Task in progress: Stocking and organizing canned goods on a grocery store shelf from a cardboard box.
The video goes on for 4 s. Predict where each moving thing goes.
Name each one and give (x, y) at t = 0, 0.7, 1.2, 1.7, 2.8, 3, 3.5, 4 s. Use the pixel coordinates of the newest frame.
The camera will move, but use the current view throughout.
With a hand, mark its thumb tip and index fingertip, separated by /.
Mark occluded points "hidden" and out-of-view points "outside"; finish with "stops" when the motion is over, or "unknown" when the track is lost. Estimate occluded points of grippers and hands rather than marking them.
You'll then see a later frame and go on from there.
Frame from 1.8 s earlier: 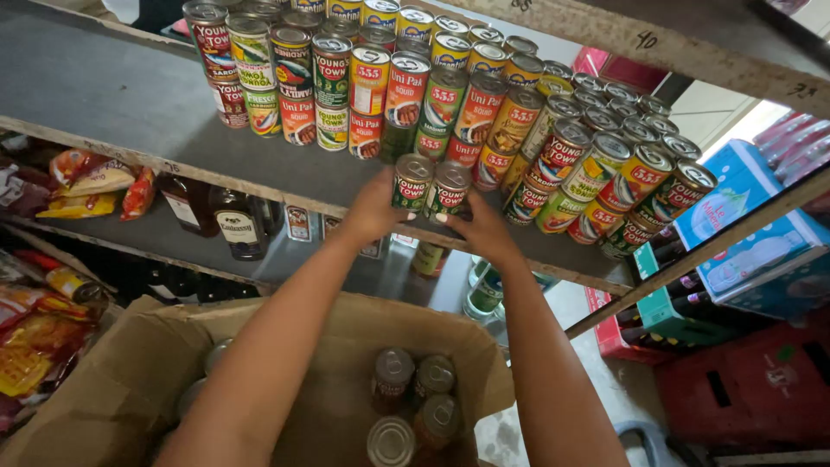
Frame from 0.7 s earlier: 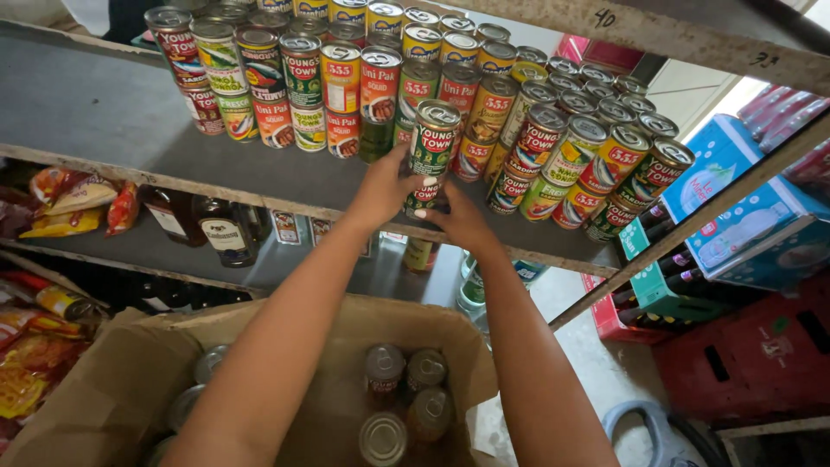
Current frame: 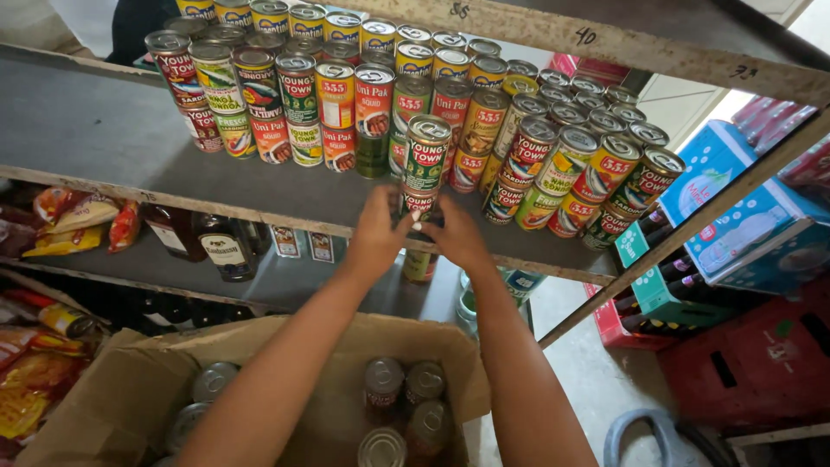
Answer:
green Young's Town sardine can: (425, 154) (461, 160) (469, 156) (475, 155) (449, 175) stops
green Young's Town sardine can: (418, 208) (450, 207) (456, 202) (462, 199) (448, 209) stops
red Young's Town sardine can: (383, 385) (383, 385) (383, 385) (383, 385) (383, 385) (383, 385) (389, 412) (380, 399)
left hand: (414, 217)/(397, 194) (440, 252)/(427, 202) (443, 237)/(433, 203) (451, 240)/(447, 210) (396, 362)/(416, 319) (370, 397)/(373, 370) (375, 408)/(406, 375) (366, 396)/(379, 371)
right hand: (420, 225)/(428, 199) (447, 226)/(463, 205) (445, 236)/(457, 219) (444, 235)/(458, 218) (477, 256)/(483, 236) (446, 347)/(439, 323) (444, 423)/(421, 393) (450, 435)/(422, 390)

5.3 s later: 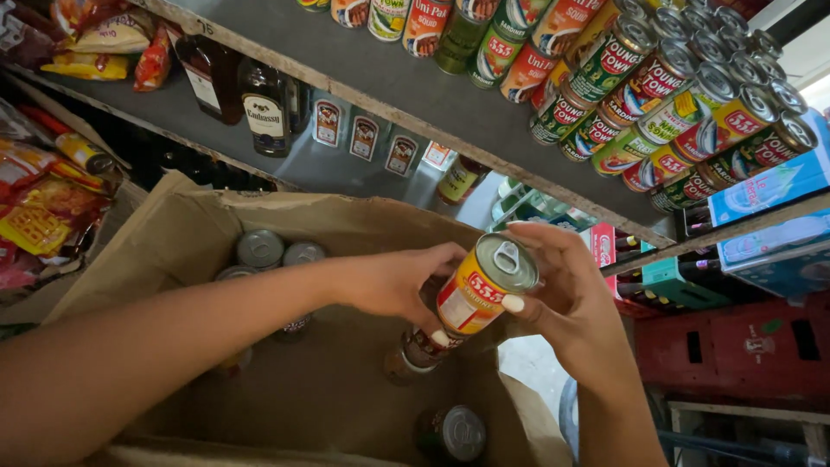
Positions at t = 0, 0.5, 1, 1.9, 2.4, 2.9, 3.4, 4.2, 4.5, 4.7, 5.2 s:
red Young's Town sardine can: (425, 344) (425, 345) (441, 327) (428, 342) (430, 335) stops
yellow and red 555 sardine can: (485, 284) (484, 285) (536, 273) (480, 292) (479, 288) (474, 279) (470, 272) stops
left hand: (444, 343)/(478, 268) (443, 346)/(473, 293) (439, 344)/(469, 298) (437, 351)/(471, 303) (434, 359)/(470, 302) (442, 357)/(474, 286) (430, 348)/(457, 282) (424, 353)/(456, 283) (428, 352)/(454, 290) (430, 355)/(462, 278) (432, 356)/(455, 283)
right hand: (505, 301)/(519, 230) (471, 320)/(490, 235) (520, 326)/(538, 245) (475, 323)/(474, 244) (478, 325)/(477, 229) (469, 320)/(486, 213) (458, 319)/(473, 247) (457, 328)/(469, 247) (455, 327)/(461, 261) (473, 321)/(458, 255) (468, 320)/(472, 249)

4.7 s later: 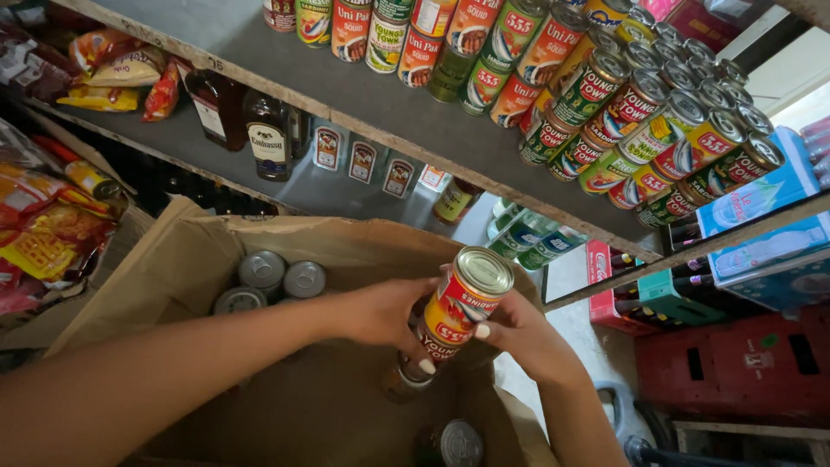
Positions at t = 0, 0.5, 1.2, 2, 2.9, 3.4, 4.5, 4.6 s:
red Young's Town sardine can: (432, 350) (432, 346) (431, 340) (499, 158) (473, 132) (467, 132) (468, 141) (467, 146)
yellow and red 555 sardine can: (467, 294) (463, 292) (463, 285) (549, 88) (498, 81) (487, 83) (497, 84) (497, 92)
left hand: (427, 370)/(458, 295) (429, 371)/(452, 299) (421, 370)/(455, 300) (478, 183)/(490, 147) (488, 151)/(460, 93) (475, 156)/(461, 77) (475, 153)/(464, 110) (476, 163)/(469, 111)
right hand: (468, 336)/(454, 272) (463, 335)/(468, 266) (463, 334)/(469, 266) (522, 147)/(557, 85) (477, 122)/(507, 77) (534, 115)/(490, 114) (479, 109)/(492, 87) (483, 115)/(492, 95)

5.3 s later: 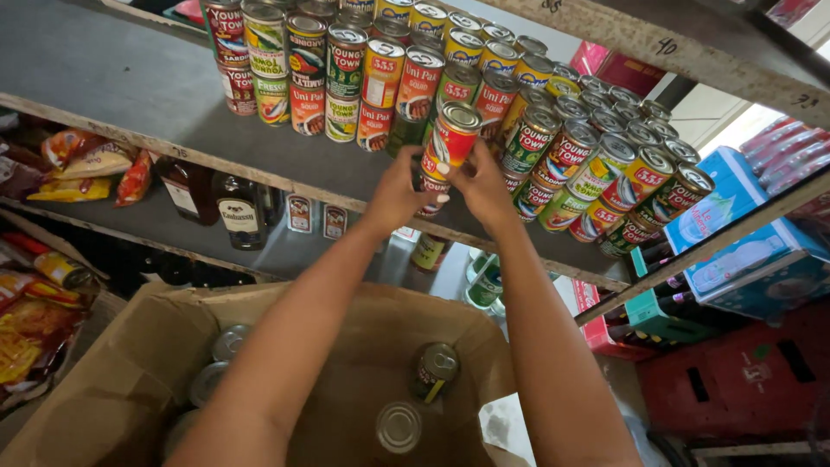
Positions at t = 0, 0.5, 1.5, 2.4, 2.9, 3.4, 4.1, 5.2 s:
red Young's Town sardine can: (432, 192) (430, 199) (431, 200) (438, 196) (467, 195) (482, 185) (478, 174) (480, 187)
yellow and red 555 sardine can: (450, 140) (449, 144) (449, 146) (455, 143) (489, 146) (501, 142) (496, 131) (503, 145)
left hand: (444, 198)/(421, 148) (440, 199)/(427, 163) (440, 197)/(434, 167) (439, 199)/(428, 169) (460, 195)/(455, 180) (475, 196)/(463, 181) (475, 200)/(466, 178) (476, 284)/(484, 268)
right hand: (442, 168)/(455, 134) (438, 174)/(454, 143) (448, 178)/(456, 151) (437, 204)/(449, 171) (463, 204)/(485, 187) (480, 202)/(493, 197) (472, 208)/(489, 185) (475, 216)/(489, 196)

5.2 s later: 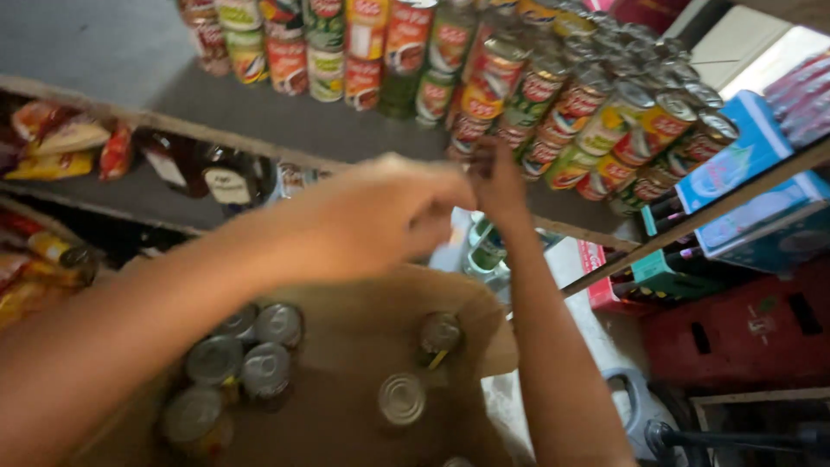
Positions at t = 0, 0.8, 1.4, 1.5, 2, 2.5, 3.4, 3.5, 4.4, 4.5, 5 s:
green Young's Town sardine can: (266, 374) (276, 390) (303, 393) (312, 388) (351, 193) (389, 144) (395, 129) (393, 128) (387, 126) stops
orange Argentina can: (401, 400) (401, 400) (403, 420) (400, 412) (452, 187) (431, 150) (435, 136) (433, 136) (452, 122) (456, 125) (439, 140)
left hand: (462, 229)/(471, 212) (276, 373)/(291, 354) (286, 382)/(315, 358) (287, 380)/(331, 353) (324, 216)/(353, 180) (381, 133)/(402, 103) (401, 165)/(379, 118) (398, 163)/(377, 117) (395, 158)/(373, 118) (391, 157)/(369, 117) (387, 157)/(366, 113)
right hand: (466, 163)/(480, 140) (427, 408)/(404, 363) (418, 444)/(397, 392) (414, 442)/(394, 386) (460, 210)/(451, 145) (432, 143)/(431, 103) (420, 168)/(435, 123) (428, 168)/(440, 124) (449, 144)/(471, 103) (454, 143)/(480, 109) (446, 149)/(471, 108)

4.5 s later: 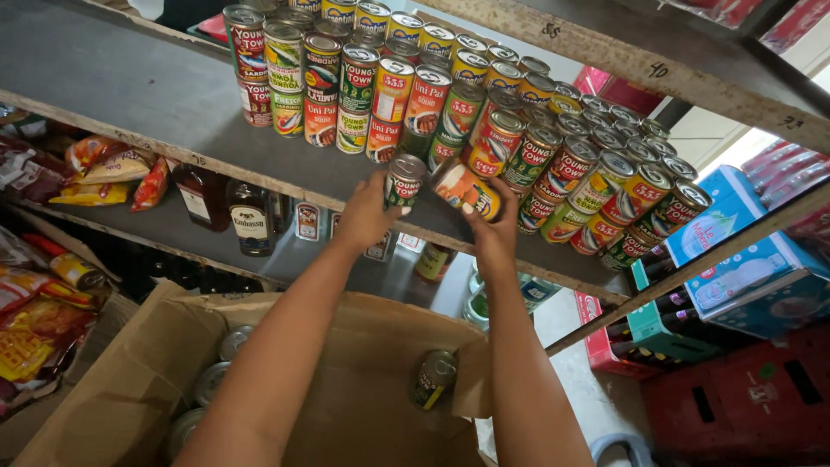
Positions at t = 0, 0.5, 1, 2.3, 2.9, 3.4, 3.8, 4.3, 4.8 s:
green Young's Town sardine can: (403, 183) (401, 183) (403, 184) (452, 148) (446, 150) (458, 149) (455, 154) stops
orange Argentina can: (467, 191) (450, 203) (446, 203) (437, 202) (437, 203) (441, 205) stops
left hand: (404, 213)/(388, 176) (401, 213)/(386, 173) (400, 212)/(386, 175) (450, 188)/(434, 154) (455, 145)/(445, 100) (470, 182)/(447, 133) (446, 204)/(436, 164) (470, 183)/(434, 142) (468, 185)/(436, 139)
right hand: (464, 207)/(489, 179) (456, 211)/(481, 178) (434, 212)/(468, 179) (423, 224)/(447, 189) (424, 221)/(450, 191) (423, 223)/(457, 182) (427, 224)/(453, 189) stops

